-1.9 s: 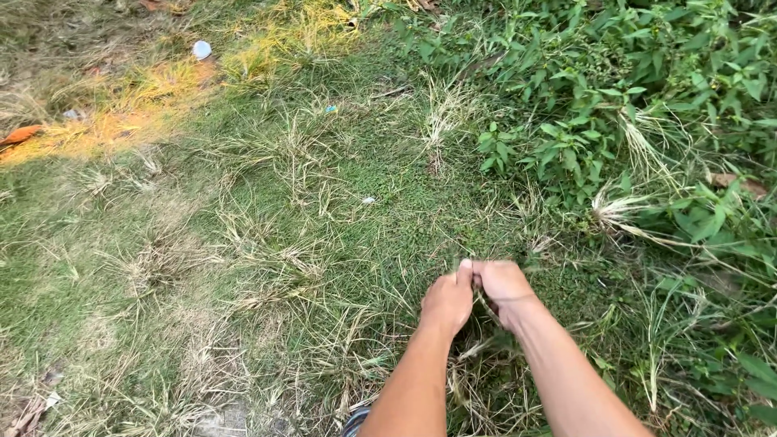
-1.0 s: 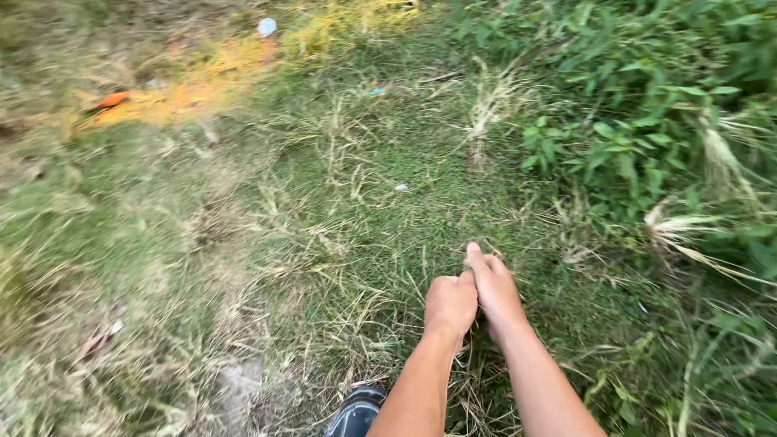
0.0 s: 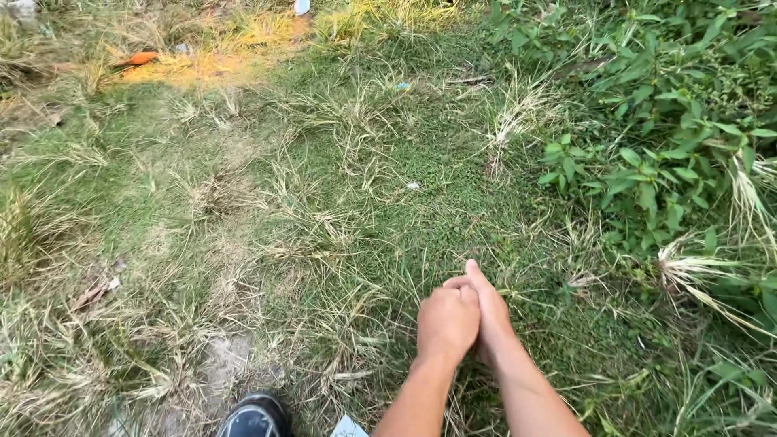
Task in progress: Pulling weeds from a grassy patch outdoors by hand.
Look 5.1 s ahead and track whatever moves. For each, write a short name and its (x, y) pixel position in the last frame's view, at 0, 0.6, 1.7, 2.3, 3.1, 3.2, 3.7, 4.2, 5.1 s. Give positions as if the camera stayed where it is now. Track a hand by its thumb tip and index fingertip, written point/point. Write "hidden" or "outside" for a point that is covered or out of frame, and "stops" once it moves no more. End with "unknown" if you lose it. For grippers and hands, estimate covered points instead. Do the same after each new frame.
left hand: (467, 287)/(474, 286) (460, 281)/(460, 262) (491, 273)/(472, 253) (504, 269)/(499, 266) (439, 83)/(456, 109) (438, 54)/(458, 82) (425, 36)/(434, 66) (454, 84)/(442, 105) (511, 142)/(508, 128)
right hand: (472, 261)/(445, 284) (502, 251)/(495, 274) (536, 313)/(546, 320) (527, 308)/(520, 335) (475, 103)/(501, 97) (468, 80)/(499, 71) (438, 80)/(453, 85) (478, 134)/(494, 104) (531, 145)/(545, 148)

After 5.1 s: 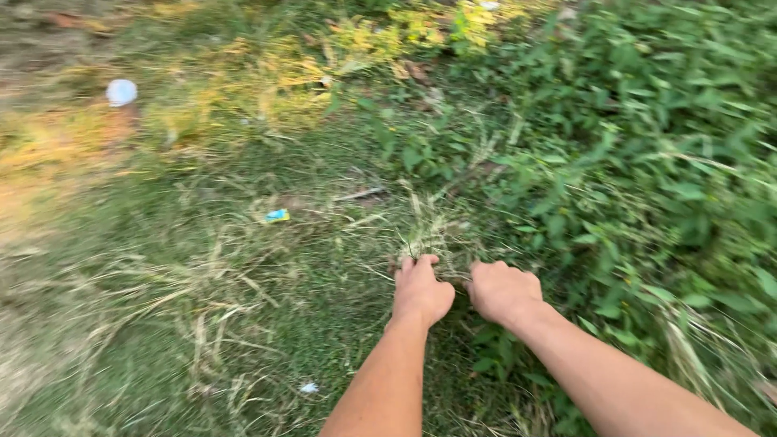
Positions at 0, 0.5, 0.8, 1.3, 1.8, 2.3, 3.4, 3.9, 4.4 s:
small leafy green weed: hidden hidden (511, 340) (511, 340) (586, 370) (560, 362) (560, 343) (514, 331) (563, 328)
left hand: (444, 290)/(435, 260) (447, 271)/(445, 301) (485, 260)/(475, 244) (538, 404)/(548, 334) (555, 379)/(557, 384) (555, 357)/(552, 376) (561, 354)/(558, 363) (529, 339)/(523, 348) (530, 330)/(536, 337)
right hand: (468, 288)/(482, 284) (493, 298)/(501, 293) (501, 297)/(514, 278) (560, 330)/(570, 318) (633, 389)/(635, 368) (561, 403)/(576, 378) (536, 383)/(530, 363) (510, 351)/(500, 369) (539, 346)/(519, 342)

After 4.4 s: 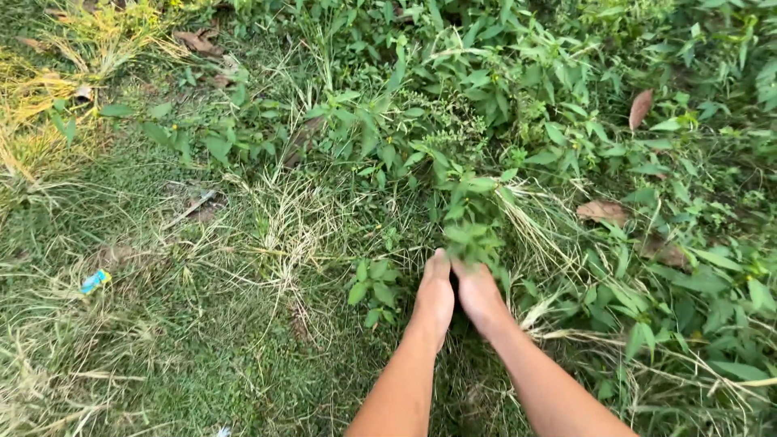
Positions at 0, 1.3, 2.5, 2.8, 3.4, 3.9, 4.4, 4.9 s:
small leafy green weed: (469, 243) (443, 227) (451, 193) (438, 136) (363, 238) stops
left hand: (445, 255)/(454, 257) (421, 268)/(436, 277) (449, 203)/(450, 211) (458, 153)/(459, 164) (463, 220)/(463, 236) (456, 207)/(462, 221) (499, 175)/(498, 198) (525, 201)/(518, 193)
right hand: (459, 263)/(442, 268) (427, 265)/(436, 275) (454, 237)/(456, 242) (445, 161)/(455, 160) (459, 230)/(481, 210) (460, 219)/(478, 207) (489, 197)/(510, 147) (512, 182)/(545, 175)

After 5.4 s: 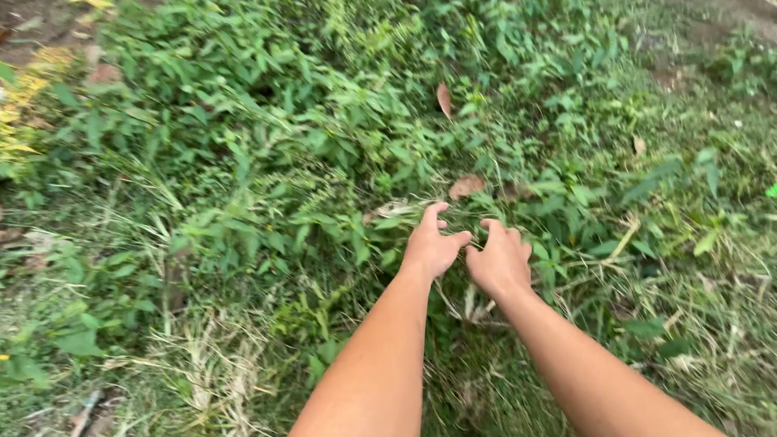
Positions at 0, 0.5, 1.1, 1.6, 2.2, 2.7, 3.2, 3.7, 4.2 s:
uprooted grass tuft with long pale blades: (401, 212) (401, 212) (401, 212) (475, 207) (412, 292) stops
left hand: (467, 234)/(442, 206) (508, 272)/(484, 255) (486, 274)/(468, 270) (551, 178)/(540, 189) (499, 285)/(481, 255) (506, 234)/(509, 254) (522, 251)/(498, 250) (524, 234)/(501, 240) (517, 228)/(499, 238)
right hand: (468, 250)/(486, 222) (502, 289)/(507, 270) (491, 282)/(506, 250) (491, 258)/(488, 248) (520, 240)/(521, 247) (530, 227)/(542, 205) (516, 253)/(523, 240) (534, 236)/(532, 235) (510, 248)/(505, 251)

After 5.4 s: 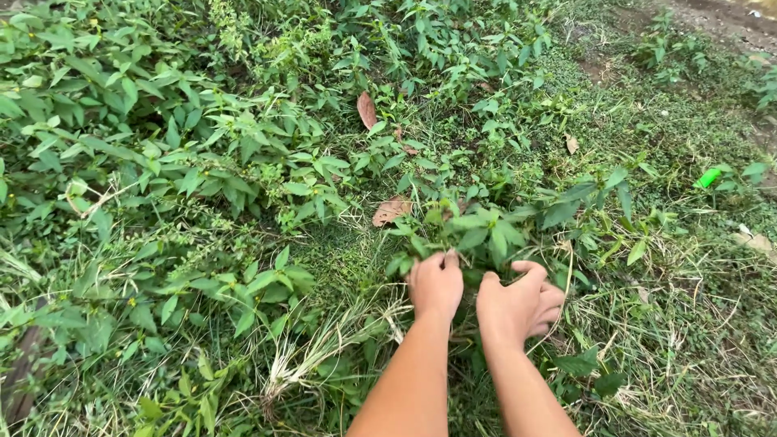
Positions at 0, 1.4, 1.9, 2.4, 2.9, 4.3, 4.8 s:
left hand: (449, 251)/(447, 258) (476, 240)/(476, 261) (471, 263)/(468, 273) (479, 251)/(485, 261) (474, 240)/(470, 245) (475, 255)/(476, 266) (512, 249)/(517, 270)
right hand: (489, 279)/(518, 269) (470, 288)/(469, 269) (450, 297)/(450, 297) (460, 283)/(463, 278) (469, 260)/(457, 270) (473, 311)/(498, 304) (743, 59)/(693, 93)

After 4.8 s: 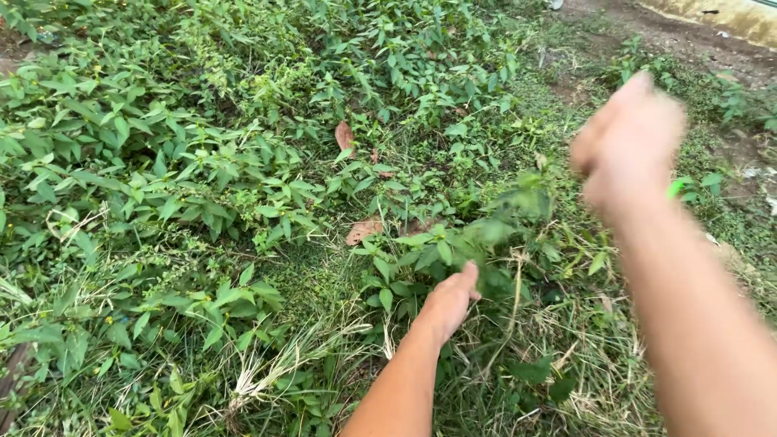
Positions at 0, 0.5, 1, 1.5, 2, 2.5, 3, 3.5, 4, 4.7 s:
grass clump with white fan-shaped base: (388, 346) (447, 296) (369, 334) stops
dry yellowish grass stalk: (518, 285) (518, 285) (518, 285) (547, 263) (572, 238) stops
left hand: (463, 259)/(475, 279) (544, 208)/(547, 236) (485, 251)/(472, 246) (506, 278)/(513, 299) (481, 230)/(474, 249) (468, 256)/(465, 265) (471, 350)/(486, 321) (523, 359)/(525, 333) (547, 322)/(543, 315) (502, 273)/(495, 275)
right hand: (644, 79)/(607, 111) (508, 280)/(498, 273) (505, 299)/(505, 314) (602, 185)/(599, 216) (488, 369)/(518, 318) (503, 373)/(544, 371) (512, 360)/(520, 363) (537, 346)/(540, 357) (555, 249)/(556, 281) (502, 312)/(516, 295)

